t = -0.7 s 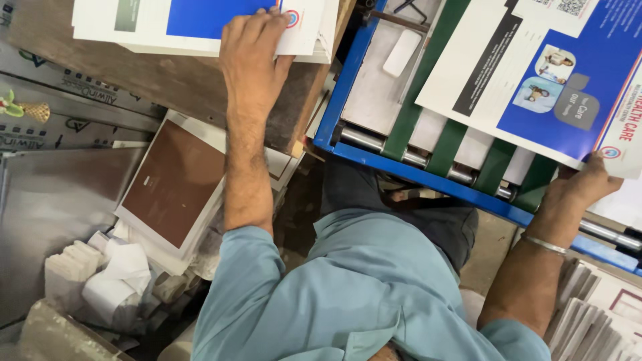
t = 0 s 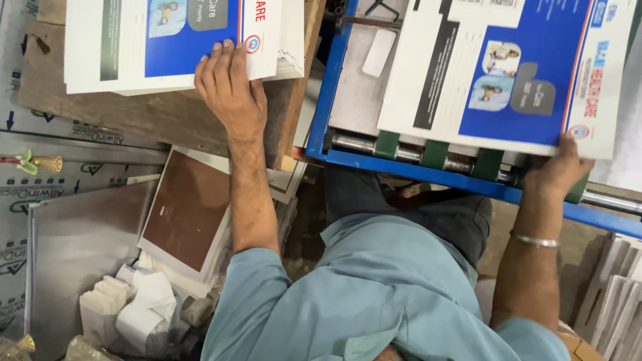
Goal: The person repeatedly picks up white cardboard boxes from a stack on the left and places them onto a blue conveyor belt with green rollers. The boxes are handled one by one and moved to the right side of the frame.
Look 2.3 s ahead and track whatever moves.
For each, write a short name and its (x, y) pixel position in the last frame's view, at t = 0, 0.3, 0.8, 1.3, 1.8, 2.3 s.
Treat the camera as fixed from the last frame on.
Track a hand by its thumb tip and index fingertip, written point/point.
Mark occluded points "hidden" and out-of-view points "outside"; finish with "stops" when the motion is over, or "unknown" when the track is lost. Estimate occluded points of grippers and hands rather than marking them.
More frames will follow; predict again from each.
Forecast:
white and blue printed cardboard sheet: (512, 65) (510, 48) (494, 27) (494, 27) (494, 27) hidden
white and blue printed cardboard sheet: (173, 30) (172, 28) (171, 31) (178, 74) (419, 59) (525, 48)
left hand: (257, 68)/(240, 45) (262, 65)/(235, 44) (253, 62)/(240, 44) (281, 67)/(270, 42) (315, 103)/(288, 63) (266, 60)/(248, 43)
right hand: (564, 134)/(583, 121) (567, 104)/(578, 88) (540, 131)/(540, 124) (444, 110)/(430, 93) (515, 90)/(530, 63) (606, 117)/(618, 107)

